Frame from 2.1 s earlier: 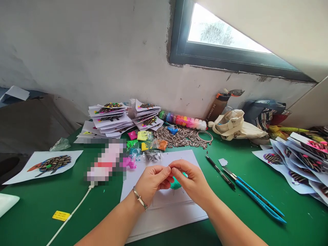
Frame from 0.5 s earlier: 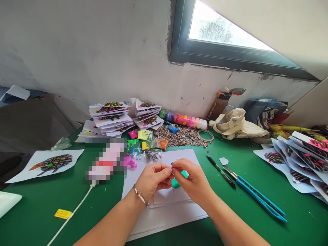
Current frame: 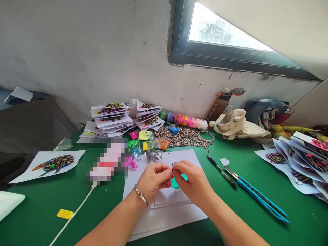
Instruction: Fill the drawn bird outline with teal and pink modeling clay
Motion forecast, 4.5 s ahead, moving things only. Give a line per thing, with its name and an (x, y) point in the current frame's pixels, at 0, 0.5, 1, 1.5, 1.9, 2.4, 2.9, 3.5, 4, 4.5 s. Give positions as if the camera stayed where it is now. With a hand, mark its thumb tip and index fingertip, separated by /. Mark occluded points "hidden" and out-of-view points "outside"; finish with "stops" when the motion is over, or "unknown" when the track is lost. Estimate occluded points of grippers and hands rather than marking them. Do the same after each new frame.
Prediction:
dark sunflower seed shell half: (173, 165) (175, 165) (176, 160) (180, 159) (184, 170) (189, 164) (186, 170) (188, 168) stops
left hand: (176, 169)/(172, 173) (173, 167)/(170, 167) (171, 164)/(168, 164) (170, 164)/(167, 165) (171, 164)/(167, 170) (173, 164)/(171, 170) (172, 164)/(168, 173) (174, 168)/(169, 173) (171, 164)/(168, 169) (170, 162)/(166, 165)
right hand: (176, 171)/(172, 175) (180, 162)/(177, 164) (182, 160)/(178, 159) (184, 161)/(180, 160) (186, 168)/(185, 169) (188, 169)/(189, 172) (186, 171)/(186, 174) (190, 167)/(188, 169) (192, 167)/(189, 170) (193, 168)/(189, 170)

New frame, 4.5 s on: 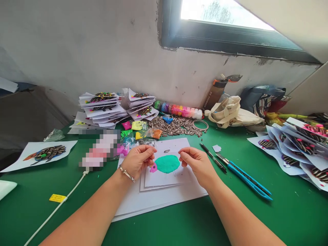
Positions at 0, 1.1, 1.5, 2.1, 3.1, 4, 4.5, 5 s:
dark sunflower seed shell half: (179, 152) (178, 154) (179, 153) (177, 156) (179, 155) hidden hidden (177, 159)
left hand: (158, 148)/(156, 152) (158, 148)/(156, 152) (159, 148)/(157, 152) (162, 151)/(161, 152) (155, 146)/(154, 146) (171, 164)/(170, 165) (171, 167)/(172, 170) (168, 162)/(169, 163)
right hand: (182, 153)/(179, 155) (180, 154)/(177, 156) (181, 153)/(179, 154) (180, 154)/(176, 156) (181, 155)/(177, 155) (173, 165)/(168, 164) (171, 168)/(165, 163) (180, 157)/(179, 161)

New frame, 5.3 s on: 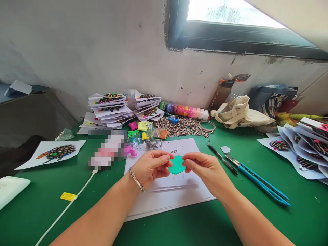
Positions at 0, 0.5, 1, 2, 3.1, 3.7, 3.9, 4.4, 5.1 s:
dark sunflower seed shell half: (183, 163) (180, 165) (182, 164) hidden (183, 175) stops
right hand: (185, 160)/(183, 162) (181, 165)/(180, 167) (185, 165)/(182, 163) (186, 173)/(181, 174) (189, 175)/(181, 176) (191, 179)/(181, 179) (191, 182)/(180, 182) (193, 179)/(181, 176) (194, 180)/(181, 177)

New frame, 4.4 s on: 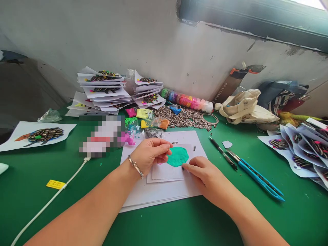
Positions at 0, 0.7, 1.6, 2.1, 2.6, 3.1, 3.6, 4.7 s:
right hand: (194, 172)/(181, 168) (194, 173)/(181, 169) (197, 175)/(183, 177) (196, 176)/(181, 174) (195, 173)/(180, 168) (194, 172)/(180, 167) (194, 171)/(179, 166) (195, 174)/(181, 173)

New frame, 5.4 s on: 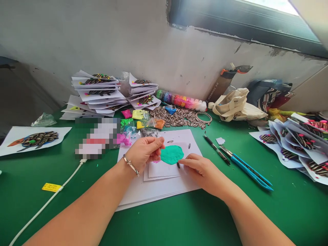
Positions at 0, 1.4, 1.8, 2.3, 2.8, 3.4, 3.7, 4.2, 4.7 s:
left hand: (167, 138)/(164, 148) (178, 148)/(172, 161) (173, 140)/(170, 156) (162, 132)/(161, 143) (164, 134)/(162, 144) (167, 136)/(165, 147) stops
right hand: (189, 168)/(176, 165) (174, 155)/(171, 155) (176, 151)/(176, 152) (179, 152)/(179, 149) (180, 150)/(179, 145) (181, 144)/(176, 149) (180, 146)/(177, 147) (178, 148)/(177, 147) (177, 149)/(175, 145)

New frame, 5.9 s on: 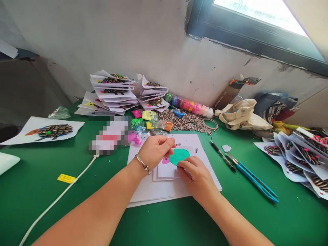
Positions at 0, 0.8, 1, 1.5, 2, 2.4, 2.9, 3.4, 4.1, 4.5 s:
left hand: (177, 139)/(175, 151) (175, 139)/(175, 151) (175, 139)/(175, 149) (176, 140)/(175, 151) (176, 140)/(176, 151) (176, 140)/(176, 150) (177, 141)/(176, 151) (174, 150)/(172, 155) (174, 166)/(177, 156) (174, 166)/(178, 155)
right hand: (181, 167)/(176, 169) (182, 170)/(176, 168) (184, 170)/(178, 171) (183, 171)/(178, 172) (187, 174)/(175, 171) (187, 172)/(176, 170) (186, 172)/(175, 171) (199, 169)/(184, 166) (194, 182)/(179, 169) (194, 180)/(180, 167)

